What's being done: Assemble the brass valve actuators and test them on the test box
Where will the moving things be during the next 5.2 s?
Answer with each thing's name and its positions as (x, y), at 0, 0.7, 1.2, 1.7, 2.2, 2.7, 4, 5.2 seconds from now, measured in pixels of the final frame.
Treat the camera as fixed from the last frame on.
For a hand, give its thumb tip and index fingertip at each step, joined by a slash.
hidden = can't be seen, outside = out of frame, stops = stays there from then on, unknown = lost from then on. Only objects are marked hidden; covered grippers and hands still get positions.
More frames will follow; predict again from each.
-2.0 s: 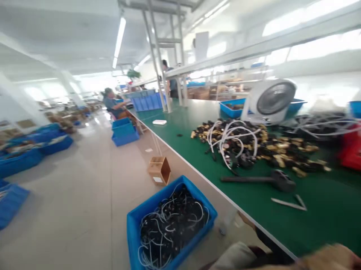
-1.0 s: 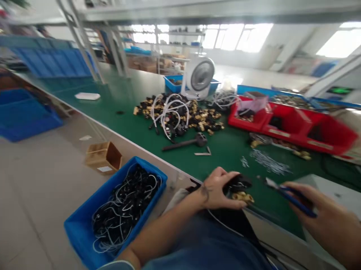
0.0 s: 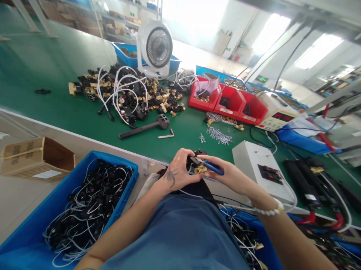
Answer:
blue-handled cutting pliers: (208, 166) (259, 157) (218, 166) (259, 155) (215, 165) (226, 163) (221, 165) (215, 167)
left hand: (201, 173)/(196, 157) (203, 174)/(195, 164) (202, 175)/(194, 164) stops
right hand: (203, 171)/(197, 157) (238, 153)/(236, 151) (224, 166)/(219, 165) (243, 155)/(242, 151) (230, 164)/(224, 161) (231, 164)/(225, 159) (231, 165)/(225, 161) (227, 167)/(218, 163)

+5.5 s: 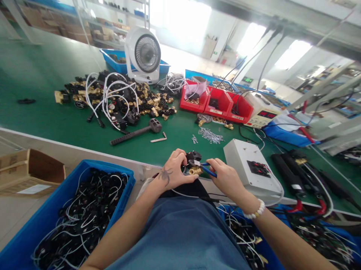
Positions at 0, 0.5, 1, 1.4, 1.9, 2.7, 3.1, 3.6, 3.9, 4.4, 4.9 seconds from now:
blue-handled cutting pliers: (205, 167) hidden hidden hidden (229, 168) stops
black actuator with brass valve: (193, 163) (200, 166) (223, 175) (216, 170) (217, 183) (226, 195) (227, 197) (222, 192) (220, 184) stops
left hand: (196, 176)/(185, 167) (203, 181)/(196, 167) (216, 181)/(219, 182) (206, 167)/(202, 155) (217, 170)/(211, 169) (241, 217)/(218, 178) (245, 223)/(220, 179) (213, 173)/(220, 176) (212, 173)/(218, 170) (212, 172)/(215, 170) (211, 172)/(213, 167)
right hand: (215, 168)/(207, 165) (210, 160)/(205, 153) (231, 180)/(230, 157) (221, 178)/(218, 156) (241, 147)/(241, 146) (249, 141)/(246, 146) (249, 141)/(246, 146) (250, 141)/(246, 147) (250, 141)/(246, 148) (248, 138)/(245, 148) (248, 137)/(245, 148)

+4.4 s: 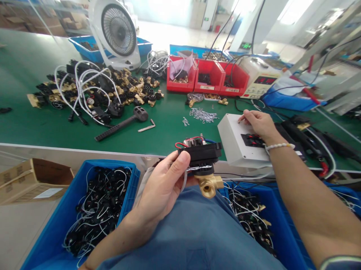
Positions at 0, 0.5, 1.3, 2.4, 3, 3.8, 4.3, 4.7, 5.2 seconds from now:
black actuator with brass valve: (200, 160) (200, 160) (196, 159) (197, 164) (196, 163) (196, 163) (196, 163) (179, 172) (176, 172)
left hand: (188, 148)/(198, 146) (187, 148)/(197, 144) (179, 148)/(204, 154) (179, 147)/(208, 158) (179, 148)/(206, 158) (177, 149)/(206, 156) (178, 147)/(207, 156) (188, 157)/(206, 165) (182, 147)/(204, 170)
right hand: (241, 109)/(239, 121) (241, 108)/(239, 121) (240, 108)/(239, 120) (240, 108)/(239, 119) (239, 110)/(239, 119) (242, 114)/(239, 119) (242, 114)/(238, 119) (236, 119)/(235, 119) (239, 114)/(235, 118)

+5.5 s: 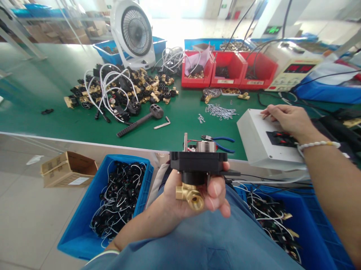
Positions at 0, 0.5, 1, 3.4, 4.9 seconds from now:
black actuator with brass valve: (197, 170) (216, 155) (223, 162) (254, 186) hidden
left hand: (199, 142)/(227, 169) (205, 144)/(211, 138) (219, 155)/(213, 139) (232, 167)/(220, 153) (282, 229)/(260, 219)
right hand: (267, 108)/(260, 114) (266, 111)/(260, 114) (235, 184)/(235, 142) outside outside

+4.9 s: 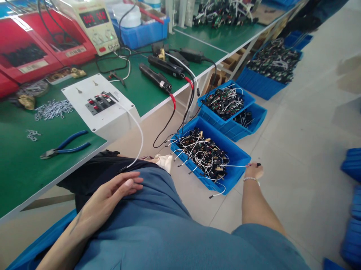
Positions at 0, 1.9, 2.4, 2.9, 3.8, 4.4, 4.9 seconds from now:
white test cable with black connector: (141, 141) (141, 141) (141, 141) (141, 141) (110, 130) (72, 142) (18, 159)
left hand: (137, 176)/(141, 175) outside unknown

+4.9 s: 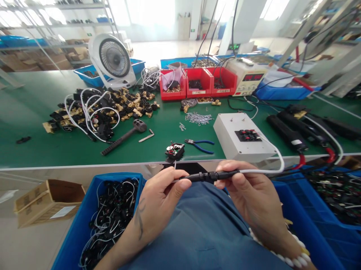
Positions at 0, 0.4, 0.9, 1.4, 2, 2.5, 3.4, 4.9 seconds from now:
black actuator with brass valve: (175, 151) (176, 151) (176, 151) (172, 151) (193, 167) (171, 159) (165, 145) (178, 143)
white test cable with black connector: (270, 172) (275, 175) (261, 172) (243, 171) stops
left hand: (190, 177)/(192, 182) (186, 175)/(189, 183) (187, 162)/(186, 165) (178, 152)/(169, 145) (201, 183)/(188, 152) (180, 171)/(165, 142) (163, 139)/(161, 136) (124, 122)/(119, 119)
right hand: (234, 172)/(225, 168) (228, 175)/(223, 172) (216, 176)/(206, 178) (242, 125)/(238, 124) (236, 113)/(230, 118) unknown

